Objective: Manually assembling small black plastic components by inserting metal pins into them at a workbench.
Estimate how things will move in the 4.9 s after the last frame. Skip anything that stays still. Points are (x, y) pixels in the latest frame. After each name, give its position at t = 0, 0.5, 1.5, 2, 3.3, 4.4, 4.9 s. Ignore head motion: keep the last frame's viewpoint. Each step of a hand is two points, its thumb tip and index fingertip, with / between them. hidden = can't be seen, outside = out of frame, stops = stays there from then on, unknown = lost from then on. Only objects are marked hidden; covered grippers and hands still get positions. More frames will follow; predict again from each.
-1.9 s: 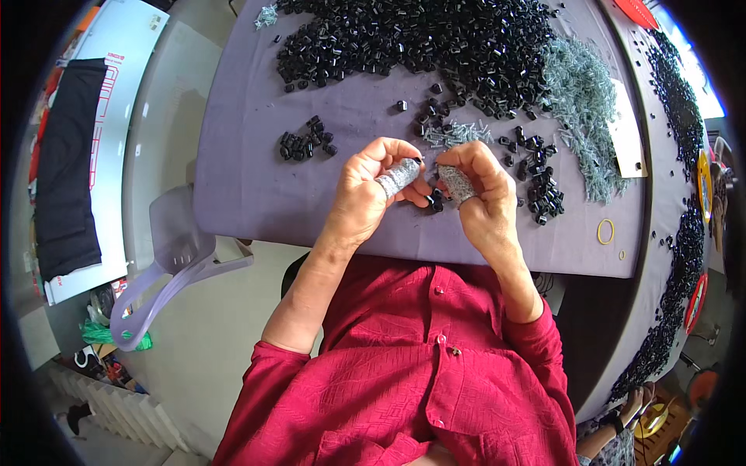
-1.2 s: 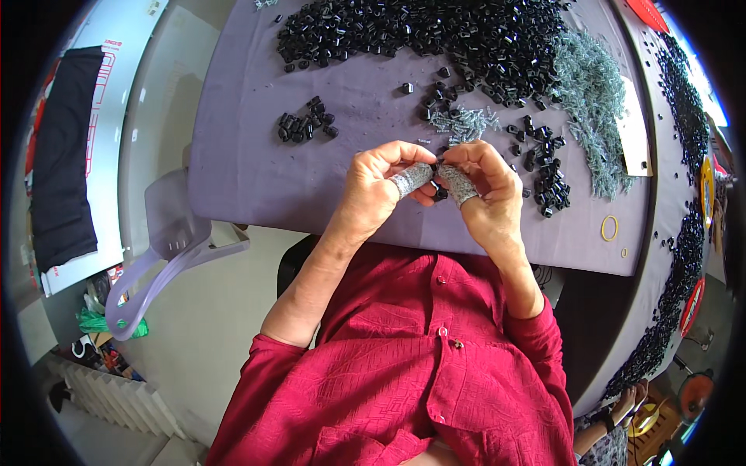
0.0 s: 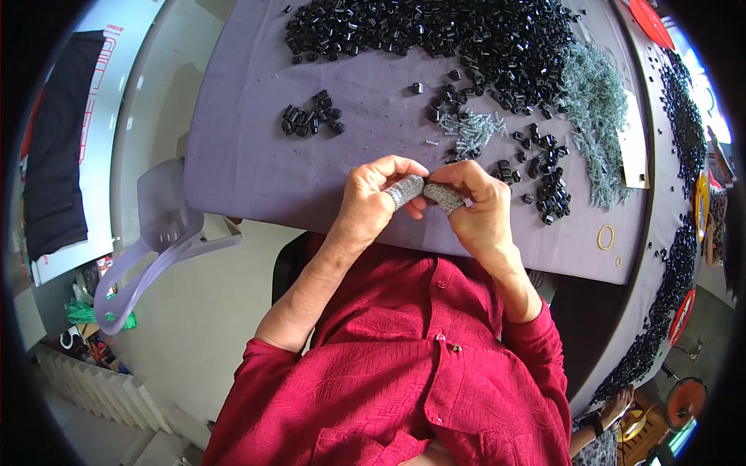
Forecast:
small black plastic housing: (425, 181) (400, 158) (411, 160) (408, 161) hidden hidden hidden
left hand: (414, 182)/(426, 172) (395, 161)/(403, 153) (404, 161)/(409, 153) (398, 164)/(411, 154) (386, 162)/(400, 161) (394, 157)/(396, 158) (399, 160)/(397, 164)
right hand: (447, 193)/(442, 176) (452, 121)/(447, 116) (434, 162)/(429, 146) (424, 173)/(419, 156) (415, 172)/(407, 162) (421, 173)/(414, 163) (411, 168)/(410, 162)

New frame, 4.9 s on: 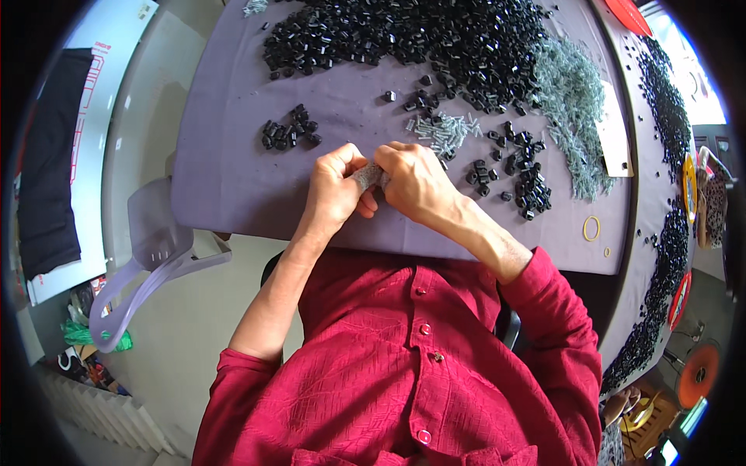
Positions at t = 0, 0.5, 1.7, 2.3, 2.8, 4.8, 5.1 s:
left hand: (376, 167)/(374, 171) (364, 156)/(369, 147) (388, 169)/(388, 159) (402, 166)/(405, 152) (427, 157)/(429, 148) (400, 110)/(401, 100) (416, 87)/(420, 77)
right hand: (388, 174)/(386, 168) (432, 157)/(419, 143) (484, 186)/(485, 174) (456, 222)/(449, 194) (471, 217)/(461, 189) (464, 223)/(454, 194) (464, 224)/(455, 195)

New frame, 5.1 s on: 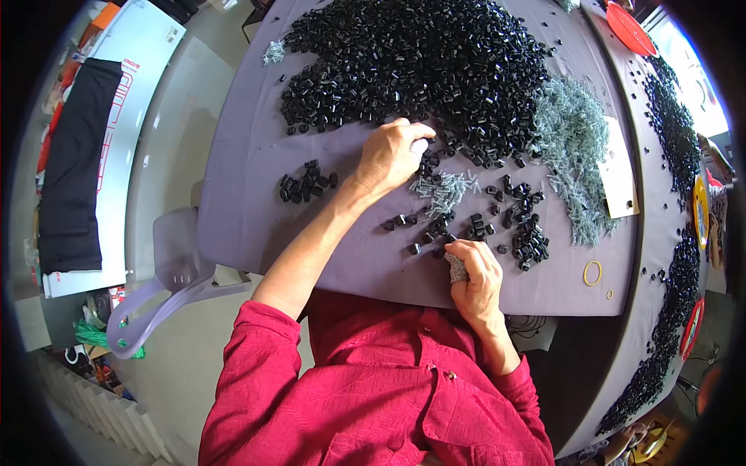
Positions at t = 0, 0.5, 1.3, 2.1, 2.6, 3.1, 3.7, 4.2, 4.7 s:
small black plastic housing: hidden hidden hidden (410, 215) (416, 232) (399, 243) (383, 228) (399, 222) (438, 225)
small black plastic cap: hidden hidden hidden hidden hidden hidden hidden (432, 233) (462, 227)
left hand: (420, 142)/(424, 131) (406, 124)/(406, 115) (390, 125)/(388, 119) (399, 215)/(403, 203) (407, 231)/(412, 225) (391, 243)/(396, 237) (373, 230)/(377, 223) (390, 228)/(395, 220) (426, 228)/(432, 220)
right hand: (462, 274)/(453, 248) (461, 272)/(453, 246) (451, 269)/(446, 250) (439, 241)/(425, 220) (434, 250)/(428, 229) (415, 256)/(409, 240) (423, 259)/(418, 247) (431, 244)/(431, 225) (467, 234)/(464, 217)

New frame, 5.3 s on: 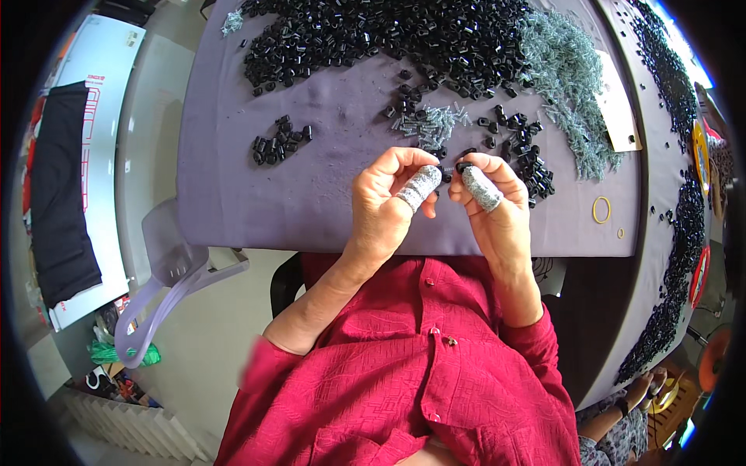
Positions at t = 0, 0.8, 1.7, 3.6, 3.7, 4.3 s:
small black plastic cap: (463, 167) (442, 175) hidden hidden hidden hidden
left hand: (428, 172)/(433, 162) (418, 178)/(429, 167) (389, 209)/(390, 199) (390, 205)/(396, 200) (386, 201)/(392, 196) (388, 195)/(393, 181)
right hand: (473, 175)/(467, 160) (445, 188)/(443, 172) (412, 227)/(391, 200) (427, 219)/(423, 193) (435, 214)/(433, 190) (412, 210)/(417, 185)

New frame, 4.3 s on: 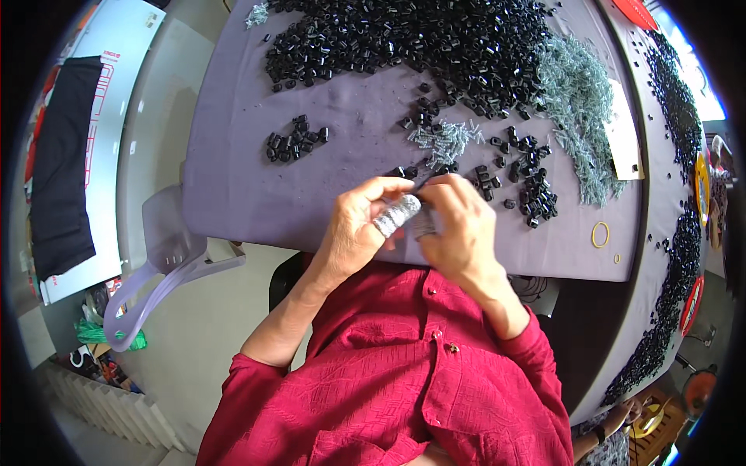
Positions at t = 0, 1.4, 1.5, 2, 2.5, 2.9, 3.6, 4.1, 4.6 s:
left hand: (399, 203)/(406, 190) (387, 182)/(398, 162) (390, 183)/(405, 163) (449, 197)/(465, 179) (424, 190)/(434, 180) (394, 159)/(397, 152) (396, 149)/(397, 141) (413, 71)/(413, 66) (426, 199)/(437, 189)
right hand: (421, 219)/(429, 196) (438, 188)/(424, 170) (430, 196)/(420, 176) (494, 184)/(484, 170) (464, 99)/(449, 89) (439, 72)/(427, 60) (465, 90)/(449, 70) (496, 174)/(477, 143) (447, 213)/(444, 179)

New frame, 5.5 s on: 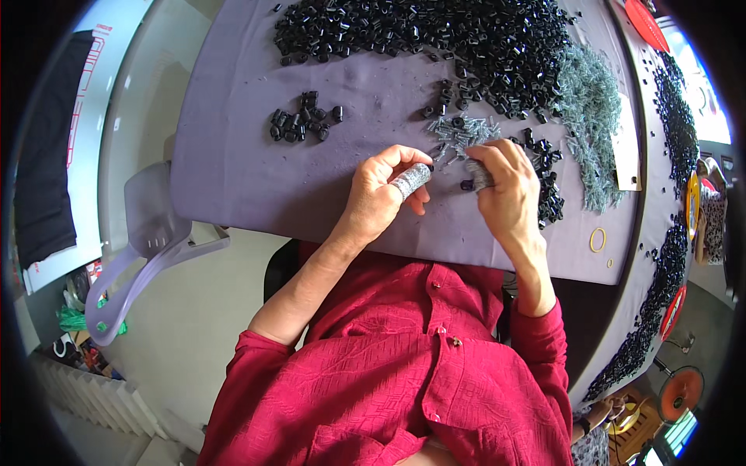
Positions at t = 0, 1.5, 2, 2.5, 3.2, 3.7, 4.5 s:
small black plastic housing: (430, 168) (436, 182) (419, 171) (420, 164) (414, 156) (425, 154) (434, 161)
small black plastic cap: hidden hidden hidden hidden (443, 141) (435, 160) (443, 161)
left hand: (421, 169)/(429, 165) (428, 186)/(436, 177) (410, 173)/(419, 165) (409, 168)/(419, 158) (406, 161)/(413, 150) (413, 155)/(420, 144) (422, 167)/(433, 156)
right hand: (484, 176)/(470, 153) (456, 199)/(447, 175) (474, 160)/(456, 138) (433, 108)/(431, 107) (447, 158)/(444, 142) (440, 168)/(440, 148) (444, 173)/(445, 158)

